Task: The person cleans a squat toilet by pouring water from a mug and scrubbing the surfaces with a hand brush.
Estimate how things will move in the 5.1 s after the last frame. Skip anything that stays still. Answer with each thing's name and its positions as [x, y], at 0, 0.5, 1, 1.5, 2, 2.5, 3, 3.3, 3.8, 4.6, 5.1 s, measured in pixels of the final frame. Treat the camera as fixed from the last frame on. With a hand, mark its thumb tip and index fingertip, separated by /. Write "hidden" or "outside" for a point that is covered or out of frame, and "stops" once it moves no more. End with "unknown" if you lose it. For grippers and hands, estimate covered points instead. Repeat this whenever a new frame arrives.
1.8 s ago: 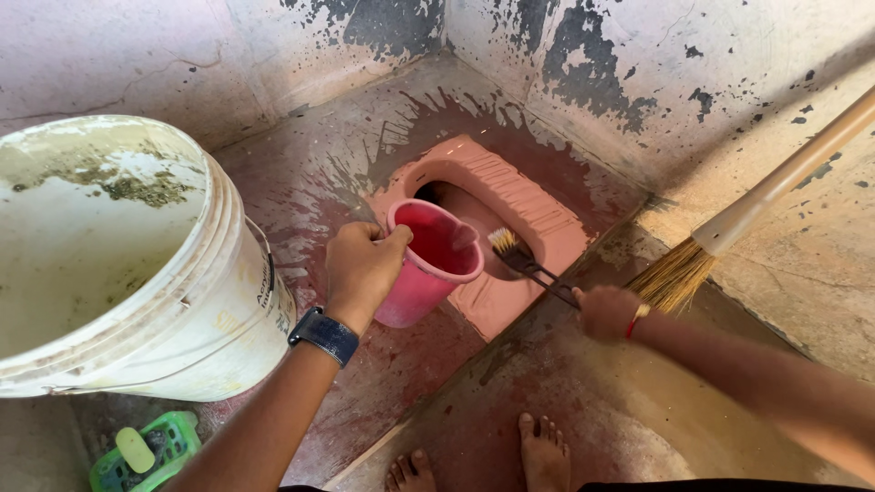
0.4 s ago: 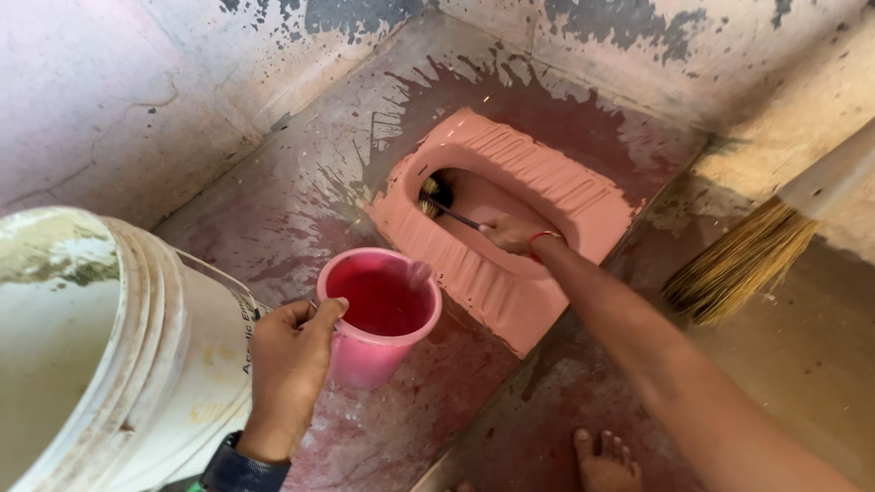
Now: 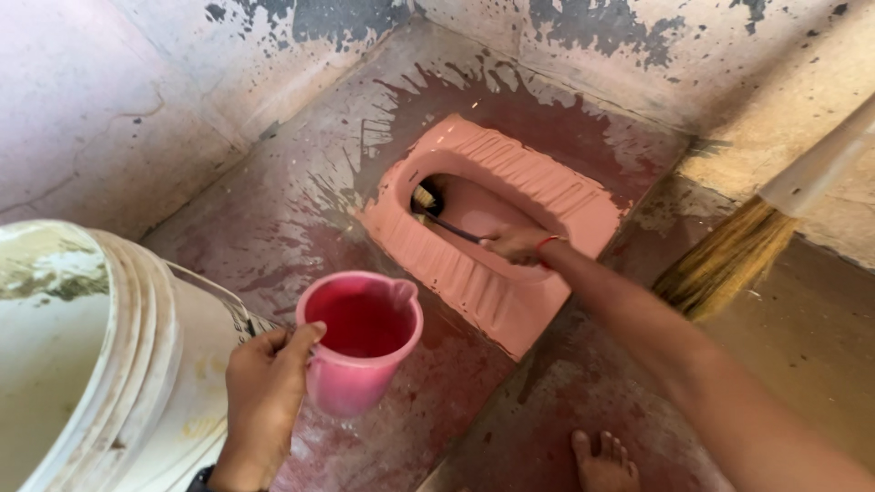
pink plastic mug: [358, 339] [362, 331] [385, 362] [443, 314] [389, 311] [335, 332] [378, 341] [370, 338] [367, 340] [361, 349] [357, 343]
dark-handled toilet brush: [468, 235] [484, 233] [580, 273] [562, 280] [548, 291] [584, 260] [569, 296] [546, 298] [569, 290] [498, 240] [512, 243]
left hand: [317, 327]/[327, 350] [319, 322]/[329, 340] [364, 330]/[365, 361] [437, 262]/[422, 280] [328, 268]/[339, 302] [275, 302]/[290, 330] [326, 300]/[331, 325] [333, 299]/[335, 320] [337, 302]/[335, 315] [329, 317]/[315, 342] [327, 314]/[314, 346]
right hand: [485, 246]/[487, 241] [507, 247]/[506, 250] [625, 282]/[617, 274] [579, 298]/[578, 289] [578, 316]/[566, 298] [623, 278]/[631, 265] [611, 318]/[613, 299] [580, 318]/[584, 310] [605, 311]/[597, 295] [523, 256]/[525, 242] [543, 276]/[548, 257]

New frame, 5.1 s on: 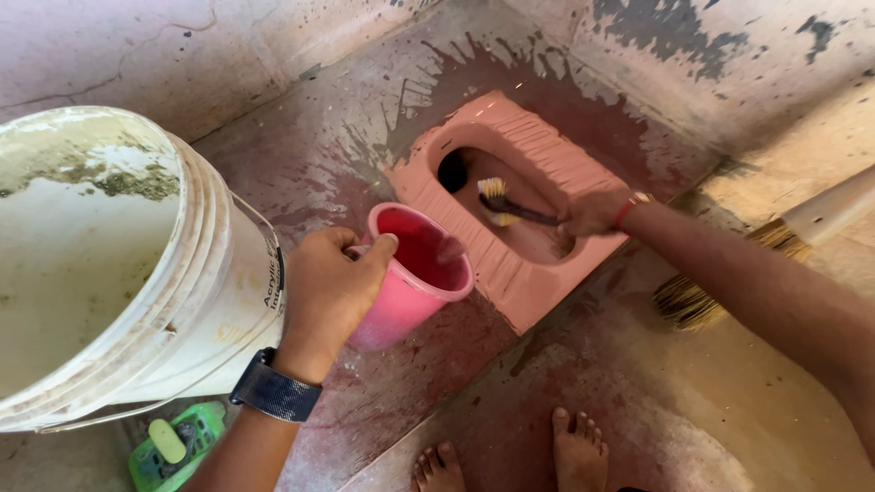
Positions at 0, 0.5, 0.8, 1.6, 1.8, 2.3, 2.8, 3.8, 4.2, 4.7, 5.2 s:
pink plastic mug: [409, 272] [455, 277] [460, 288] [494, 300] [498, 297] [492, 291] [477, 295] [446, 271] stops
dark-handled toilet brush: [537, 217] [607, 260] [588, 269] [596, 269] [566, 292] [583, 285] [592, 261] [564, 282] [546, 287] [589, 250] [577, 235]
left hand: [391, 238]/[370, 268] [442, 221]/[417, 234] [448, 229]/[424, 240] [497, 260]/[471, 259] [506, 258]/[476, 255] [483, 239]/[457, 249] [447, 259]/[430, 277] [483, 293]/[466, 302] [559, 325]/[552, 326] [568, 303]/[553, 261] [556, 306]/[547, 267]
right hand: [563, 252]/[568, 236] [646, 289]/[645, 271] [620, 293]/[618, 274] [620, 296]/[628, 288] [583, 325]/[588, 299] [606, 323]/[607, 294] [625, 311]/[623, 275] [561, 328]/[569, 323] [580, 386]/[577, 382] [630, 379]/[623, 329] [536, 349]/[550, 334]

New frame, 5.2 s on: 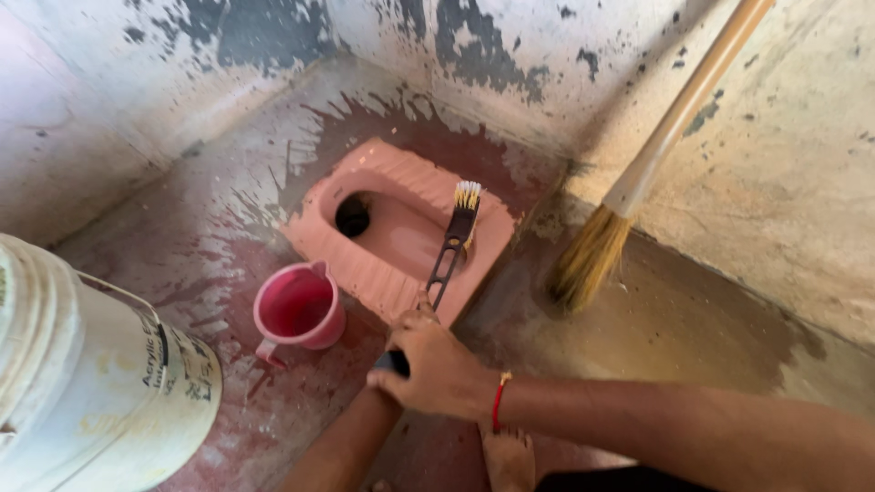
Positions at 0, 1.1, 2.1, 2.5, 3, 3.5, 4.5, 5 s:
dark-handled toilet brush: [443, 269] [437, 283] [407, 286] [425, 273] [440, 264] [443, 259] [396, 279] [408, 296]
left hand: [439, 337]/[425, 304] [423, 344]/[407, 309] [387, 338]/[378, 311] [403, 328]/[404, 283] [426, 307]/[428, 273] [418, 301]/[426, 263] [360, 334]/[374, 290] [369, 354]/[374, 313]
right hand: [379, 380]/[399, 364] [466, 359]/[473, 338] [479, 349]/[490, 333] [484, 354]/[500, 340] [492, 357]/[508, 346] [494, 365]/[502, 350] [499, 375]/[504, 362] [504, 376]/[509, 362]

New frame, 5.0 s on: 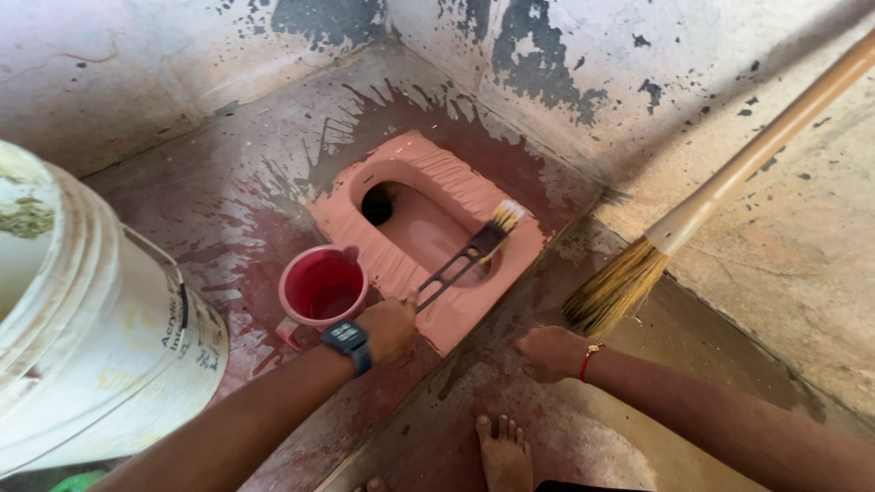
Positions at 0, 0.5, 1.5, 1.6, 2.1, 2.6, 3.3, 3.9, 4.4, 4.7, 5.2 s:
dark-handled toilet brush: [448, 275] [492, 245] [446, 259] [461, 254] [422, 291] [420, 287] [392, 272] [409, 272] [433, 255] [421, 220] [456, 253]
left hand: [401, 325]/[411, 286] [454, 279]/[453, 271] [403, 309]/[404, 291] [424, 293]/[428, 270] [392, 336]/[387, 304] [396, 335]/[390, 331] [402, 321]/[397, 311] [445, 341]/[430, 334] [471, 321]/[451, 310] [443, 352]/[433, 345] [407, 331]/[395, 322]
right hand: [527, 369]/[533, 357] [522, 368]/[531, 359] [520, 366]/[528, 359] [517, 367]/[527, 361] [524, 371]/[532, 364] [516, 373]/[525, 363] [455, 353]/[462, 364] [404, 305]/[407, 310] [445, 280]/[445, 261] [438, 232]/[428, 223] [478, 268]/[481, 270]

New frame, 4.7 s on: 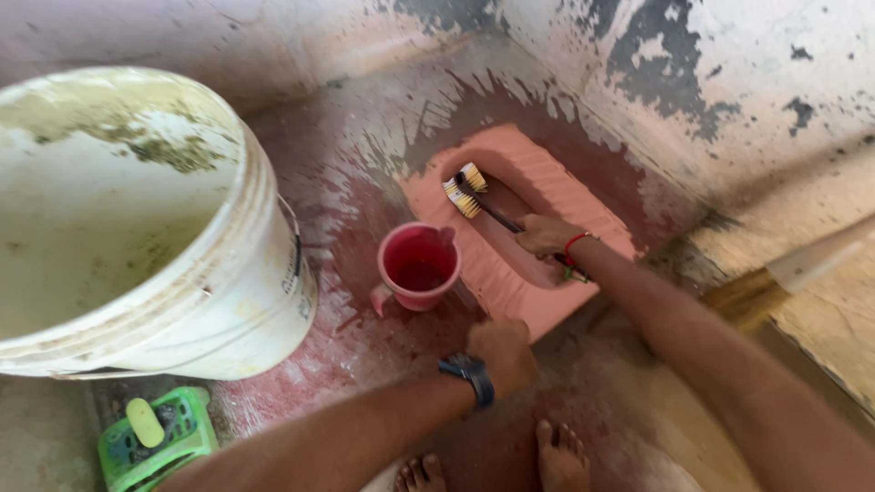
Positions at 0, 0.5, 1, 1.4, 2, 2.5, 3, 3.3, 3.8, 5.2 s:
dark-handled toilet brush: [509, 224] [541, 262] [553, 291] [523, 253] [528, 257] [545, 268] [562, 291] [531, 259] [564, 290] [562, 296]
left hand: [527, 357]/[515, 348] [492, 329]/[480, 318] [469, 305]/[466, 291] [473, 329]/[469, 319] [471, 320]/[477, 300] [450, 312]/[455, 298] [467, 312]/[474, 294] [471, 315]/[477, 299] [458, 315]/[465, 297] [450, 322]/[453, 312]
right hand: [525, 239]/[513, 228] [562, 281]/[562, 283] [582, 306]/[585, 305] [549, 268]/[547, 265] [556, 273]/[556, 271] [572, 287]/[575, 284] [582, 307]/[592, 309] [544, 273]/[554, 271] [582, 299]/[591, 301] [582, 314]/[592, 312]

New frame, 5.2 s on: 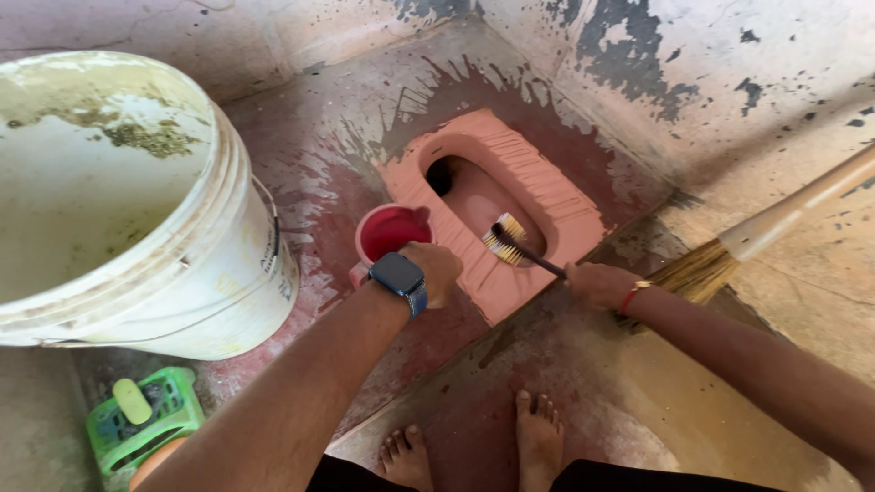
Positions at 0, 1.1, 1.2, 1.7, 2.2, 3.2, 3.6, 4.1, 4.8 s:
dark-handled toilet brush: [544, 264] [504, 221] [506, 222] [508, 221] [527, 236] [584, 232] [543, 192] [546, 203] [564, 232]
left hand: [430, 289]/[433, 280] [437, 290]/[443, 279] [434, 291]/[441, 278] [427, 293]/[434, 281] [431, 289]/[437, 279] [426, 297]/[435, 286] [432, 312]/[439, 299] [425, 315]/[433, 304] [448, 309]/[455, 298]
right hand: [564, 280]/[574, 278] [528, 237]/[534, 234] [534, 240]/[538, 238] [535, 238]/[538, 233] [547, 260]/[559, 257] [606, 238]/[606, 233] [560, 202]/[563, 199] [563, 210]/[568, 214] [590, 234]/[592, 233]

